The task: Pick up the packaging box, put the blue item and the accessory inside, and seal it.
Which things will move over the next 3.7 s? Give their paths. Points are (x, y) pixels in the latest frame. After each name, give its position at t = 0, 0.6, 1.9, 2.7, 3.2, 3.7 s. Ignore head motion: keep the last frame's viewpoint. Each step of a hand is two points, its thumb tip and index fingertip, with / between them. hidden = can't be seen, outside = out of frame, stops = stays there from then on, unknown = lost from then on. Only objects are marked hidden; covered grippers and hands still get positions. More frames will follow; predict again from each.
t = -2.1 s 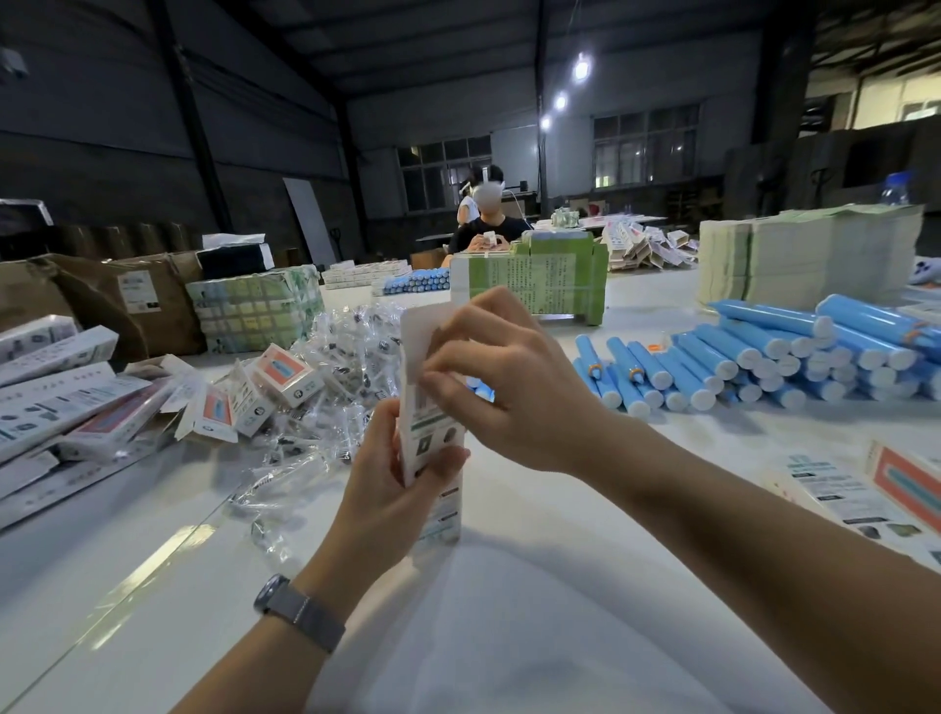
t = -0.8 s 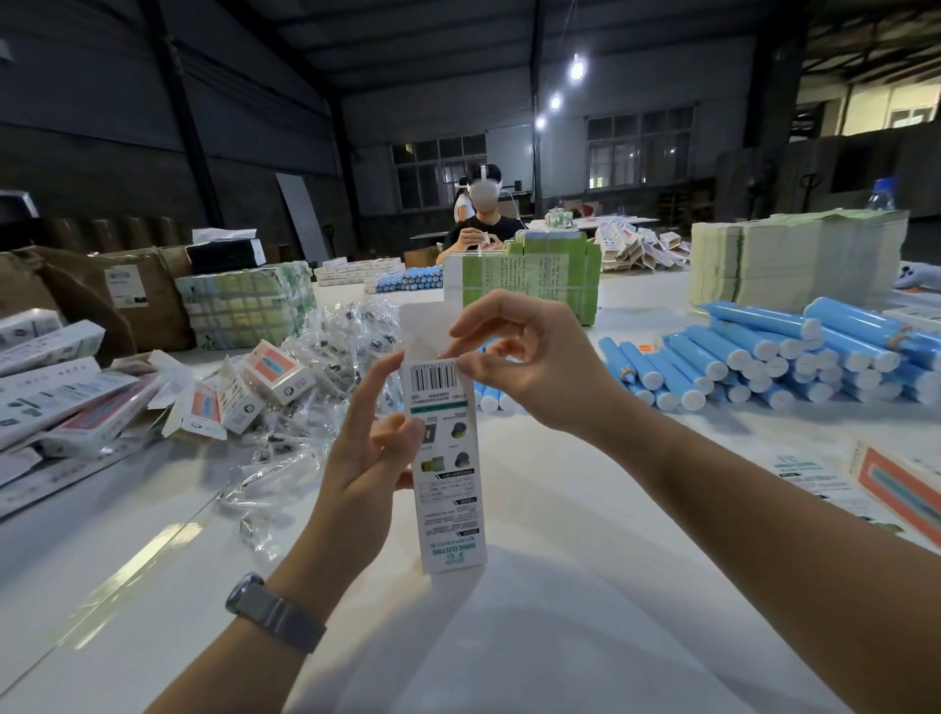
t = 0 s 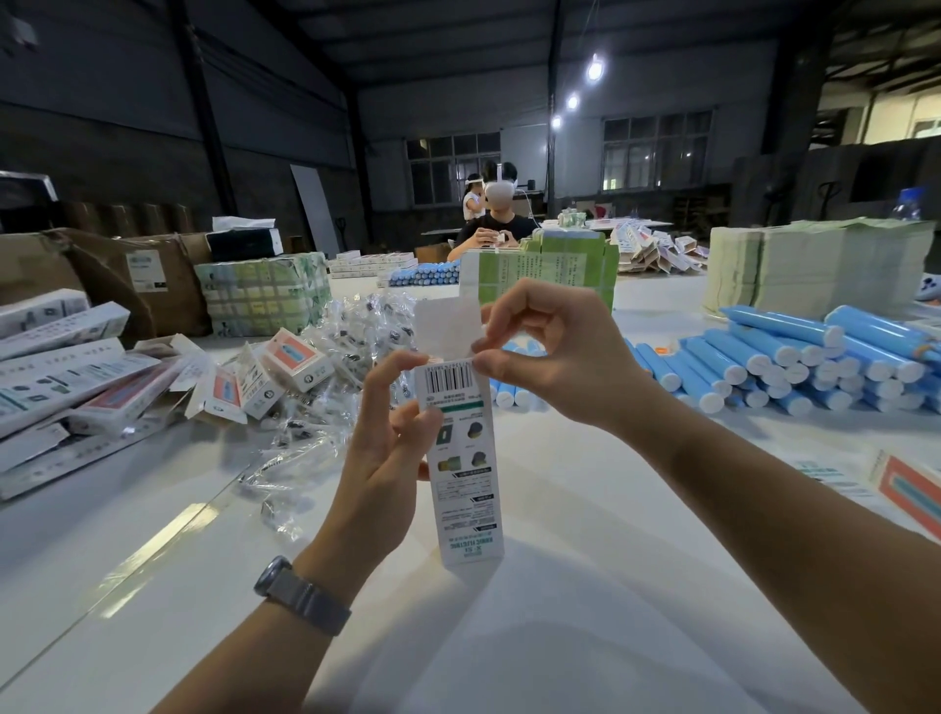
left hand: (431, 406)/(434, 367) (442, 404)/(436, 351) (463, 420)/(433, 351) (456, 414)/(449, 353) (467, 412)/(443, 357) (458, 414)/(438, 363)
right hand: (474, 362)/(493, 335) (461, 346)/(465, 330) (443, 358)/(454, 353) (459, 345)/(470, 357) (456, 359)/(452, 355) (459, 364)/(466, 360)

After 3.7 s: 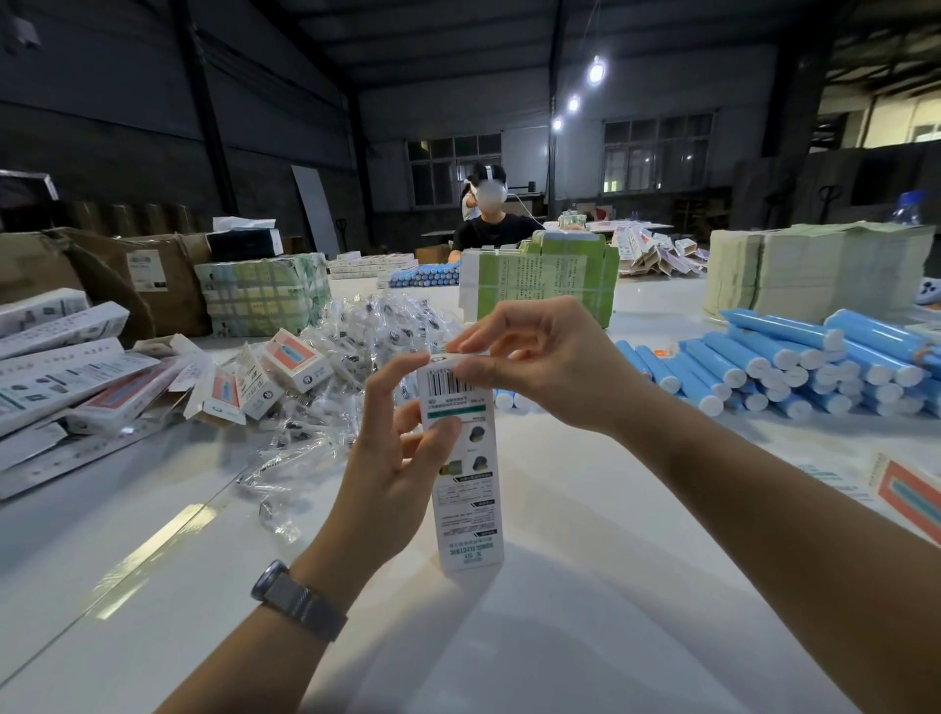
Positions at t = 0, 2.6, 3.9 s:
white and pink toothbrush box: (463, 465) outside hidden
left hand: (456, 416)/(437, 365) (452, 487)/(480, 458) (220, 412)/(169, 408)
right hand: (458, 366)/(465, 362) outside (408, 450)/(396, 451)

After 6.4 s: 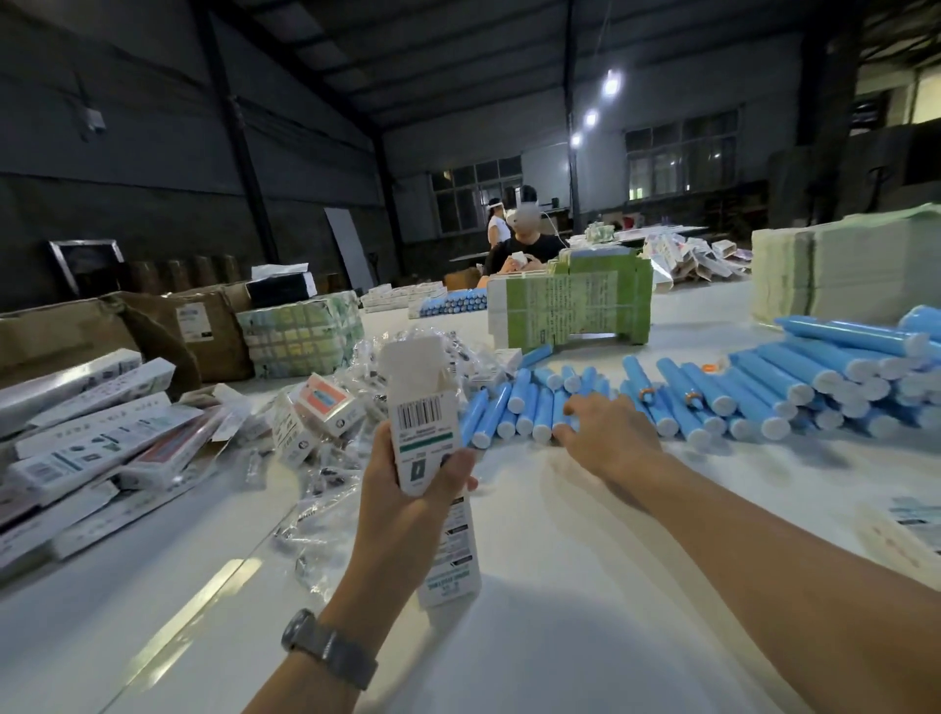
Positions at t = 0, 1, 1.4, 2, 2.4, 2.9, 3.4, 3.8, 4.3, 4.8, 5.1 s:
white and pink toothbrush box: (435, 483) (436, 485) (438, 487) (448, 492) (443, 495) (380, 485) (386, 484) (392, 485) (420, 486) (425, 497) (420, 494)
blue electric toothbrush handle: hidden (604, 440) (522, 289) (461, 327) (448, 357) hidden hidden hidden hidden hidden hidden
brush head in clear wrapper: hidden hidden hidden hidden hidden (449, 480) (455, 479) (462, 378) (452, 327) (431, 390) (415, 402)
left hand: (473, 450)/(438, 426) (474, 456)/(444, 432) (405, 430)/(452, 424) (418, 425)/(457, 424) (410, 428)/(453, 424) (336, 419)/(378, 412) (344, 421)/(385, 414) (352, 415)/(398, 417) (386, 441)/(424, 429) (395, 444)/(435, 439) (387, 443)/(423, 446)
right hand: (559, 418)/(565, 407) (595, 436)/(605, 421) (508, 304)/(514, 282) (435, 355)/(461, 244) (437, 362)/(446, 276) (457, 424)/(445, 416) (466, 493)/(468, 489) (484, 360)/(479, 330) (469, 293)/(471, 228) (431, 343)/(428, 320) (420, 375)/(402, 357)

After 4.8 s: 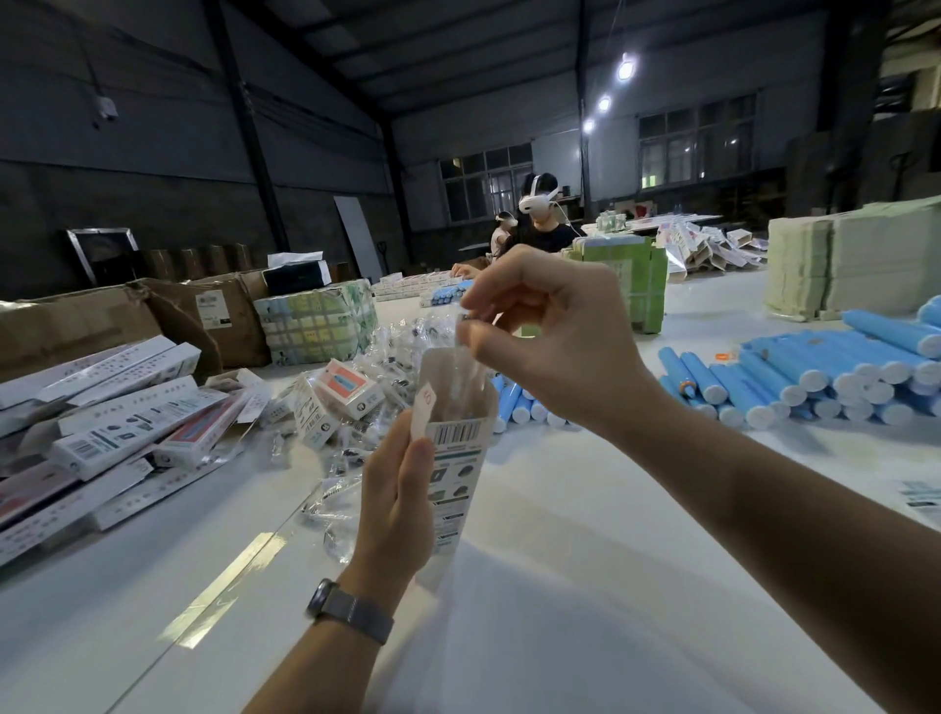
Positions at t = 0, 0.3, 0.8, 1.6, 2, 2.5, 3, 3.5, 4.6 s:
white and pink toothbrush box: (453, 471) (447, 469) (450, 468) (460, 483) (473, 479) (470, 482) (475, 483) (474, 481) (466, 487)
brush head in clear wrapper: (466, 368) (448, 381) hidden hidden hidden hidden hidden hidden hidden
left hand: (426, 422)/(461, 418) (418, 421)/(449, 425) (419, 410)/(443, 421) (420, 406)/(428, 378) (434, 406)/(448, 382) (433, 406)/(425, 375) (439, 408)/(444, 378) (434, 413)/(431, 374) (437, 415)/(446, 365)
right hand: (462, 326)/(462, 303) (450, 356)/(434, 339) (456, 376)/(424, 340) (465, 384)/(464, 357) (471, 369)/(470, 336) (458, 374)/(456, 329) (457, 386)/(459, 349) (457, 378)/(480, 355) (463, 376)/(487, 363)

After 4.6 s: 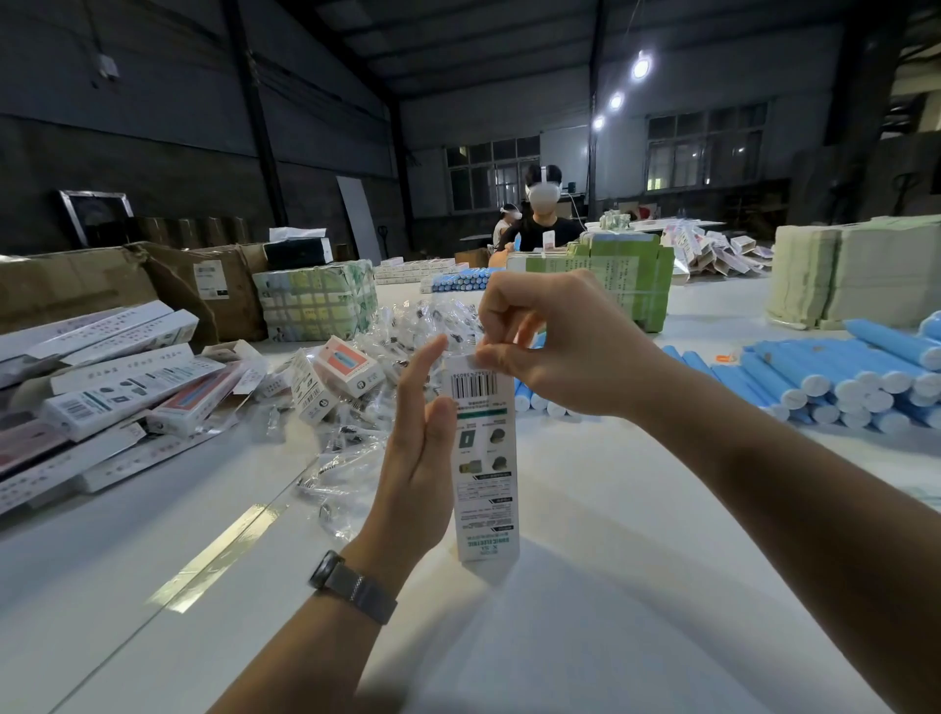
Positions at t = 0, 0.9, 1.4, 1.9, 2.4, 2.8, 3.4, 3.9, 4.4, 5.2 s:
white and pink toothbrush box: (484, 459) (495, 460) (529, 450) outside outside hidden hidden hidden hidden hidden
white and pink toothbrush box: (348, 365) (348, 365) (348, 365) (348, 365) (348, 365) (348, 365) (338, 360) (366, 310) (527, 363) (568, 437)
left hand: (448, 392)/(461, 341) (447, 388)/(456, 360) (473, 402)/(462, 340) unknown
right hand: (475, 354)/(503, 341) (481, 368)/(477, 355) (480, 382)/(482, 322) outside (863, 390)/(836, 378) (474, 420)/(456, 417) (473, 472)/(452, 465) (494, 446)/(472, 443) (550, 394)/(533, 378) (656, 407)/(658, 401)

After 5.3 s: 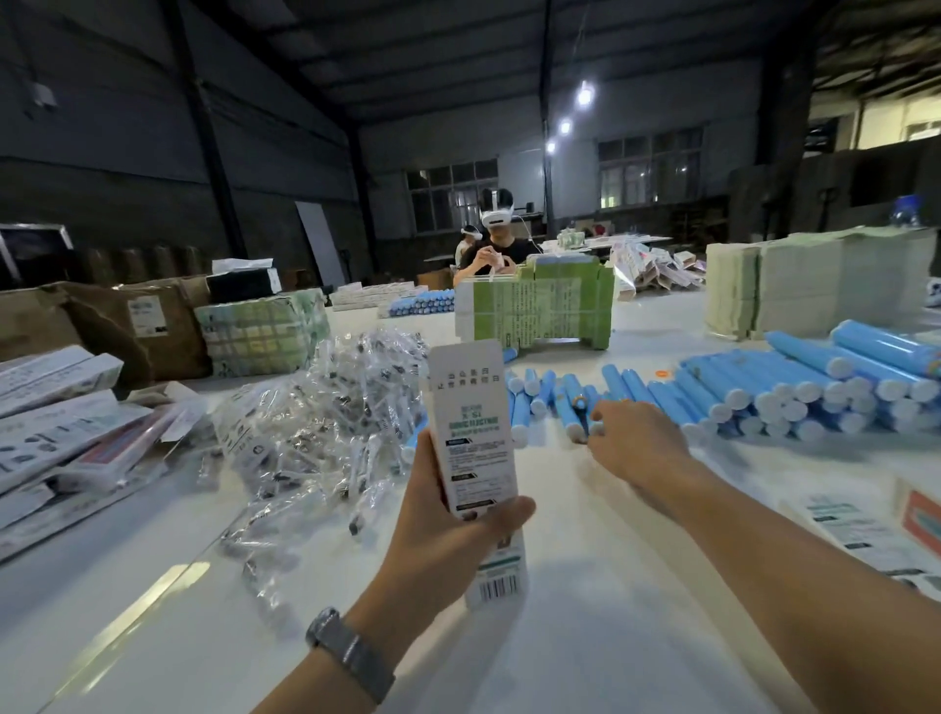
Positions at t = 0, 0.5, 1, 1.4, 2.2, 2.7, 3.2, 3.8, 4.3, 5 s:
white and pink toothbrush box: (479, 477) (485, 476) (469, 480) (463, 478) (467, 479) (476, 484) (381, 448) (292, 426) (416, 437) (465, 465)
blue electric toothbrush handle: hidden (610, 417) (596, 390) (527, 268) (492, 288) (483, 339) hidden hidden hidden hidden
brush head in clear wrapper: hidden hidden hidden hidden hidden hidden hidden (363, 516) (528, 367) (489, 360)
left hand: (533, 514)/(490, 443) (495, 473)/(504, 421) (532, 485)/(473, 443) (519, 489)/(458, 449) (519, 487)/(459, 457) (458, 446)/(460, 467) (360, 411)/(371, 431) (279, 405)/(266, 416) (407, 418)/(409, 429) (451, 451)/(448, 461)
right hand: (598, 426)/(597, 422) (623, 439)/(618, 422) (594, 394)/(610, 382) (513, 292)/(529, 237) (465, 337)/(515, 161) (467, 334)/(476, 242) (444, 379)/(434, 364) (375, 511)/(364, 509) (528, 361)/(528, 331) (480, 357)/(495, 293)

